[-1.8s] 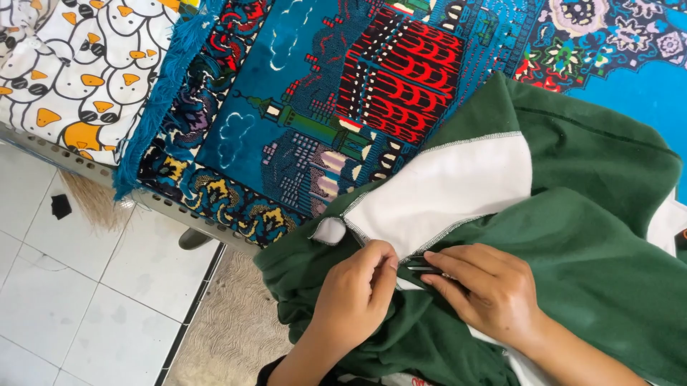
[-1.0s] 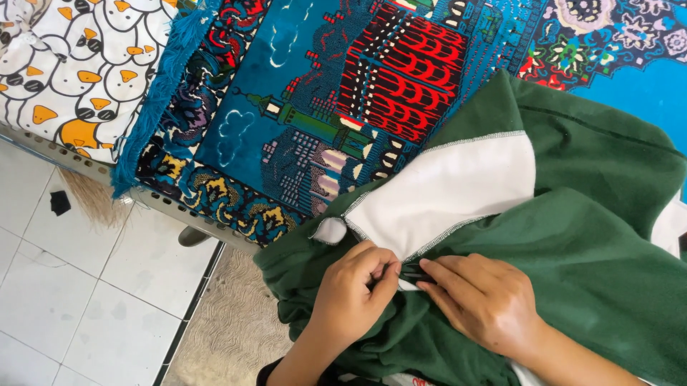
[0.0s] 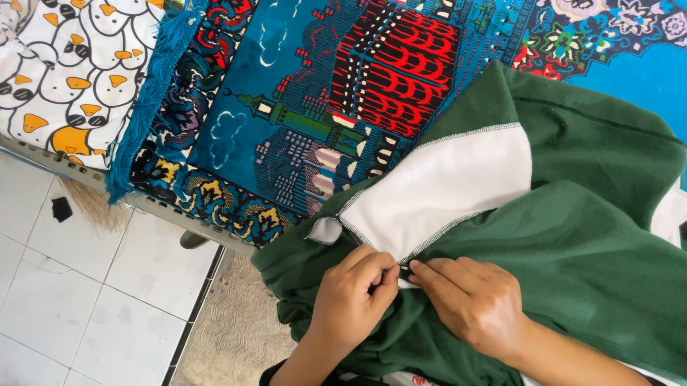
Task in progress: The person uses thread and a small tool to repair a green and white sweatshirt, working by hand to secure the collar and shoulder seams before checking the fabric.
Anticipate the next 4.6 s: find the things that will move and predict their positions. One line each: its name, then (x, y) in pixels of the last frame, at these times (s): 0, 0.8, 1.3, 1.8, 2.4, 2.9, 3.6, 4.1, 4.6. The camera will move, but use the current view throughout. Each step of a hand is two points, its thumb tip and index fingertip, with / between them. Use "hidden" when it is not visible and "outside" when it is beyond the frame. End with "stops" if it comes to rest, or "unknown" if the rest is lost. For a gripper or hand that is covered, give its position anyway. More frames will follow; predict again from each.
green and white sweatshirt: (487, 225) (485, 224) (485, 224) (481, 229) (482, 226) (478, 228) (481, 227) (473, 229) (464, 234)
small black thread snips: (409, 270) (438, 262) (462, 257) (446, 280) (498, 234) (507, 235) (512, 208) (504, 200) (399, 221)
left hand: (394, 269)/(388, 277) (291, 264)/(302, 266) (172, 279)/(146, 277) (368, 237)/(385, 234) (369, 217)/(360, 207) (357, 234)/(336, 210) (370, 217)/(376, 225) (378, 235)/(368, 218) (371, 229)/(367, 222)
right hand: (414, 276)/(413, 266) (428, 268)/(437, 247) (437, 263)/(449, 236) (439, 271)/(452, 270) (472, 236)/(499, 246) (476, 233)/(507, 246) (482, 212)/(510, 225) (486, 188)/(506, 186) (407, 203)/(426, 215)

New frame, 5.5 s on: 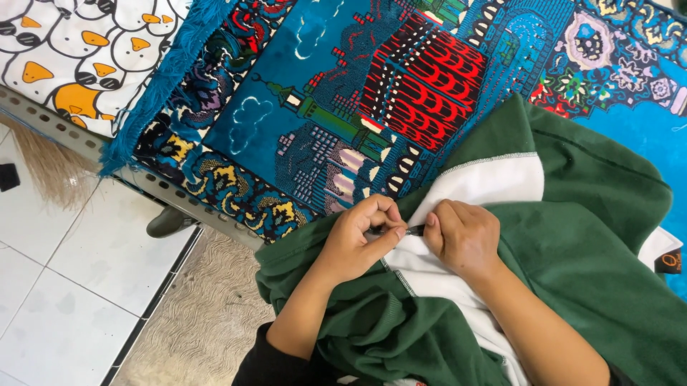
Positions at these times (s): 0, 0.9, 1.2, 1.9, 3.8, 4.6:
green and white sweatshirt: (489, 244) (490, 246) (489, 248) (494, 260) (496, 227) (484, 227)
small black thread snips: (416, 229) (436, 223) (447, 249) (478, 323) hidden hidden
left hand: (400, 233)/(397, 223) (411, 243)/(404, 217) (412, 246)/(421, 228) (423, 220)/(413, 224) (328, 105)/(327, 103) (480, 129)/(473, 107)
right hand: (429, 217)/(444, 230) (460, 204)/(447, 218) (449, 246)/(470, 199) (453, 354)/(462, 332) outside (589, 226)/(610, 255)

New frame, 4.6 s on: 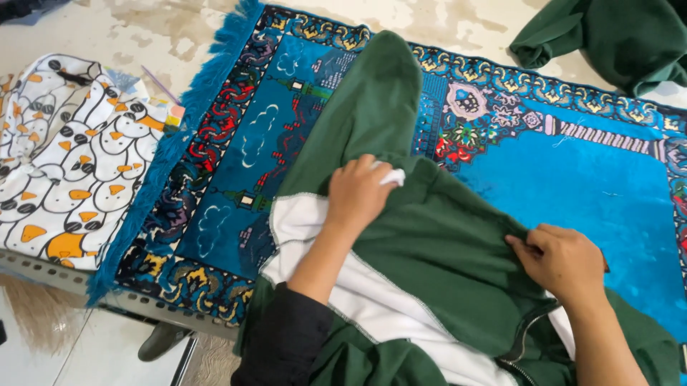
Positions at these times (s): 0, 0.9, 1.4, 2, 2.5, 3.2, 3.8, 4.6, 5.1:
green and white sweatshirt: (429, 263) (408, 289) (409, 298) (396, 314) (391, 314) (390, 305) (412, 285) (405, 288) (416, 258)
left hand: (394, 186)/(383, 172) (244, 267)/(250, 251) (282, 335)/(321, 302) (328, 291)/(322, 281) (292, 260)/(304, 260) (290, 280)/(299, 279) (303, 158)/(309, 149) (432, 253)/(421, 258) (289, 107)/(286, 106)
right hand: (515, 238)/(541, 258) (527, 367)/(522, 361) (533, 357)/(560, 353) (524, 356)/(500, 349) (521, 350)/(497, 348) (512, 286)/(546, 299) (519, 305)/(554, 316) (623, 368)/outside (594, 246)/(632, 269)

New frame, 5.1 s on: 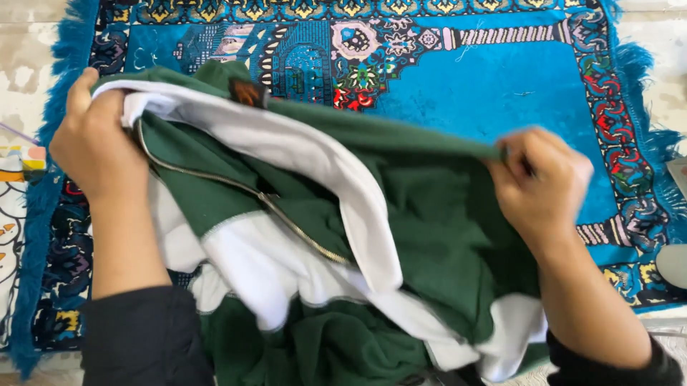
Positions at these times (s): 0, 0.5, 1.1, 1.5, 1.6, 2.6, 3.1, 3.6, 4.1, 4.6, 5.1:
green and white sweatshirt: (317, 231) (324, 218) (318, 232) (323, 225) (324, 226) (303, 216) (313, 205) (310, 202) (307, 205) (305, 202) (304, 199)
small black thread snips: hidden hidden hidden hidden hidden hidden (441, 43) (468, 134) (490, 208) (516, 202) (496, 192)
left hand: (132, 111)/(130, 110) (444, 321)/(447, 292) (247, 276)/(280, 262) (332, 309)/(341, 262) (373, 310)/(379, 266) (323, 200)/(325, 188) (328, 198)/(341, 204) (328, 218)/(331, 230) (328, 213)/(344, 207) (316, 205)/(330, 193) (316, 209)/(326, 190)
right hand: (491, 161)/(523, 176) (502, 245)/(538, 254) (550, 267)/(587, 293) (440, 338)/(449, 322) (458, 330)/(465, 333) (523, 169)/(523, 170) (452, 46)/(454, 45) (409, 282)/(419, 279) (471, 187)/(481, 200) (485, 183)/(506, 218) (468, 186)/(490, 209)

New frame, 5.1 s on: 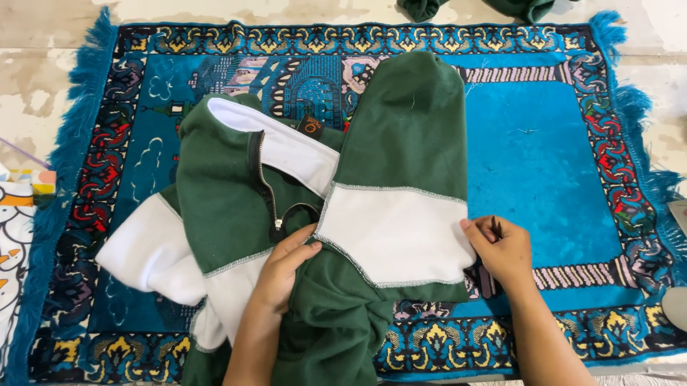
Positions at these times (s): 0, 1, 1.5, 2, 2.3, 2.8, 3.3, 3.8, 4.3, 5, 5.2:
green and white sweatshirt: (306, 231) (293, 251) (306, 253) (339, 236) (313, 257) (312, 260) (308, 263) (311, 257) (316, 245) stops
small black thread snips: (497, 229) (476, 183) (464, 39) (511, 112) (496, 120) (468, 136) (431, 158) (451, 209) (459, 218) (477, 206) (464, 214)
left hand: (319, 243)/(328, 223) (283, 259)/(249, 232) outside outside outside outside outside (369, 244)/(349, 204) (381, 191)/(381, 190) (370, 182)/(368, 167) (372, 187)/(367, 169)
right hand: (469, 222)/(491, 246) (429, 190)/(443, 190) (433, 55)/(453, 54) (489, 105)/(512, 107) (396, 173)/(428, 183) (371, 200)/(405, 196) (399, 170)/(429, 181) (406, 213)/(428, 232) (415, 206)/(447, 233) (435, 194)/(463, 225) (423, 217)/(456, 227)

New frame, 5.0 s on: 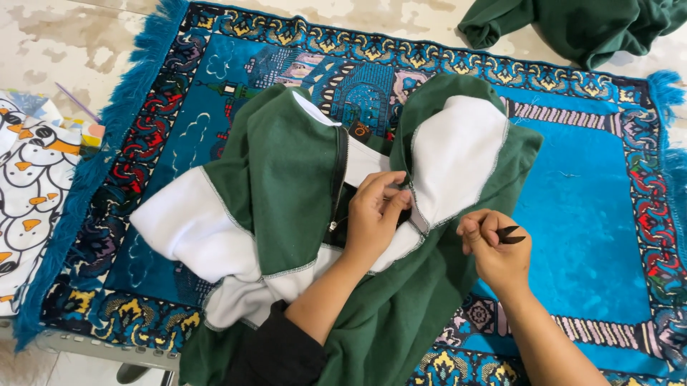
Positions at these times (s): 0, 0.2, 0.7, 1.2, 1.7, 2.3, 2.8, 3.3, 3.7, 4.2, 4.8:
small black thread snips: (508, 235) (494, 240) (461, 236) (462, 234) (446, 226) (425, 215) (421, 212) (423, 209) (480, 200) (482, 195) (496, 196)
left hand: (404, 191)/(405, 177) (404, 197)/(402, 178) (407, 194)/(405, 190) (401, 202)/(401, 202) (405, 200)/(407, 207) (409, 203)/(410, 215) (412, 205)/(412, 215) (408, 204)/(409, 218) (390, 200)/(394, 216) (371, 189)/(374, 197) (317, 165)/(318, 172)
right hand: (467, 215)/(490, 251) (452, 235)/(482, 252) (423, 227)/(457, 247) (431, 242)/(461, 249) (465, 230)/(460, 226) (430, 224)/(434, 208) (430, 220)/(429, 205) (430, 220)/(430, 207) (445, 201)/(474, 199) (462, 197)/(479, 199) (479, 193)/(498, 211)

